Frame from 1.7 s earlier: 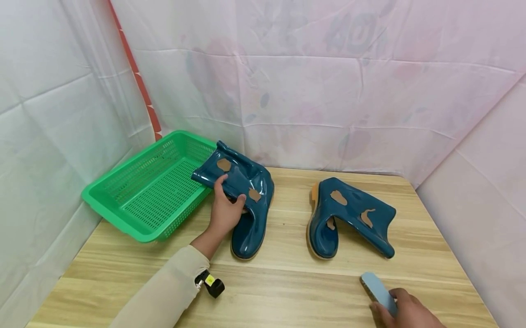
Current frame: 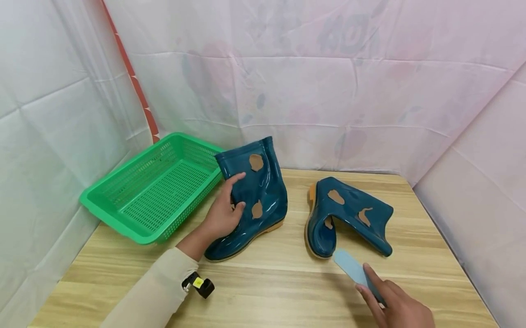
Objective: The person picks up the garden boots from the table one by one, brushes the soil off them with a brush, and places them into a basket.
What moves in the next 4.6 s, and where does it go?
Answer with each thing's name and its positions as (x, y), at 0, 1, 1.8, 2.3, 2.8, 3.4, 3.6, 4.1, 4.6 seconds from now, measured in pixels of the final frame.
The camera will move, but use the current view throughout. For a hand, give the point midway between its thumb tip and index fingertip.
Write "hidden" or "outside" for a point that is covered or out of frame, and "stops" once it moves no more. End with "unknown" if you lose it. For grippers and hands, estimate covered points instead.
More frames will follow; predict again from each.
teal rubber boot: (253, 199) (264, 210) stops
light blue brush: (358, 274) (309, 246) (281, 234) (287, 231) (288, 236) (286, 239) (279, 235) (285, 235) (287, 238)
brown soil clump: (257, 210) (260, 228) stops
brown soil clump: (256, 162) (273, 181) stops
left hand: (248, 189) (258, 207) stops
right hand: (367, 280) (320, 253) (290, 237) (295, 236) (295, 240) (294, 243) (289, 241) (292, 241) (295, 241)

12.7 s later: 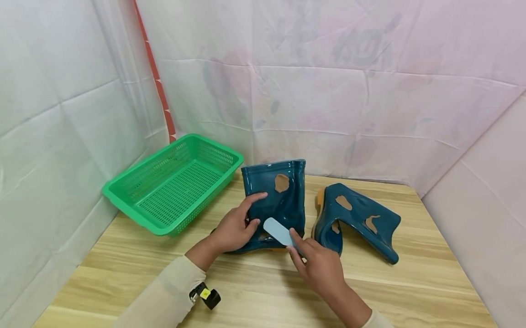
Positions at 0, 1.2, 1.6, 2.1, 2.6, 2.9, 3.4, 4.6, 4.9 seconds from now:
light blue brush: (285, 238) (297, 237) (301, 235) (302, 214) (298, 223) (301, 213) (296, 226) (298, 218) (301, 223)
brown soil clump: (265, 237) (273, 290) stops
right hand: (295, 244) (307, 244) (309, 240) (311, 220) (307, 227) (310, 220) (307, 230) (307, 224) (310, 227)

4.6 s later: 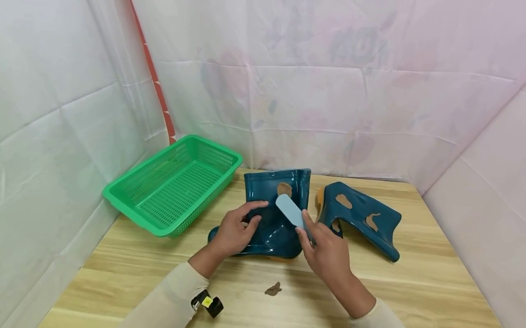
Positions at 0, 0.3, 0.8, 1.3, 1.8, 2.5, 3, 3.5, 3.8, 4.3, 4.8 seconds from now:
light blue brush: (297, 218) (300, 223) (297, 220) (300, 213) (305, 211) (305, 214) (299, 210) (301, 201) (297, 208) (297, 211) (297, 204)
brown soil clump: (284, 190) (284, 190) (284, 190) (284, 190) (283, 193) (284, 192) (282, 193) (285, 199) (286, 195) (286, 189) (285, 204)
right hand: (306, 223) (309, 226) (308, 227) (311, 219) (313, 217) (315, 220) (310, 215) (312, 207) (309, 214) (308, 215) (308, 209)

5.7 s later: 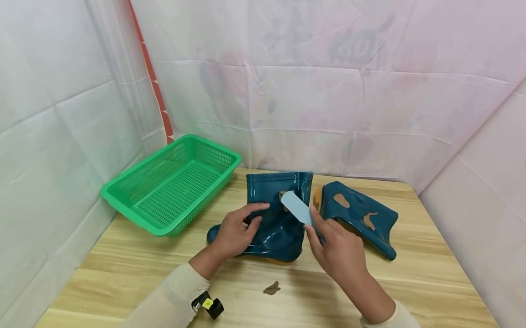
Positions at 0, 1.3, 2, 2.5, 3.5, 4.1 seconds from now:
light blue brush: (302, 214) (302, 213) (303, 232) (306, 233) (314, 236) (317, 237)
brown soil clump: (284, 199) (282, 204) (284, 244) (306, 287) stops
left hand: (270, 214) (269, 215) (270, 214) (270, 213) (268, 214) (270, 228)
right hand: (313, 219) (313, 218) (313, 238) (317, 238) (324, 242) (328, 244)

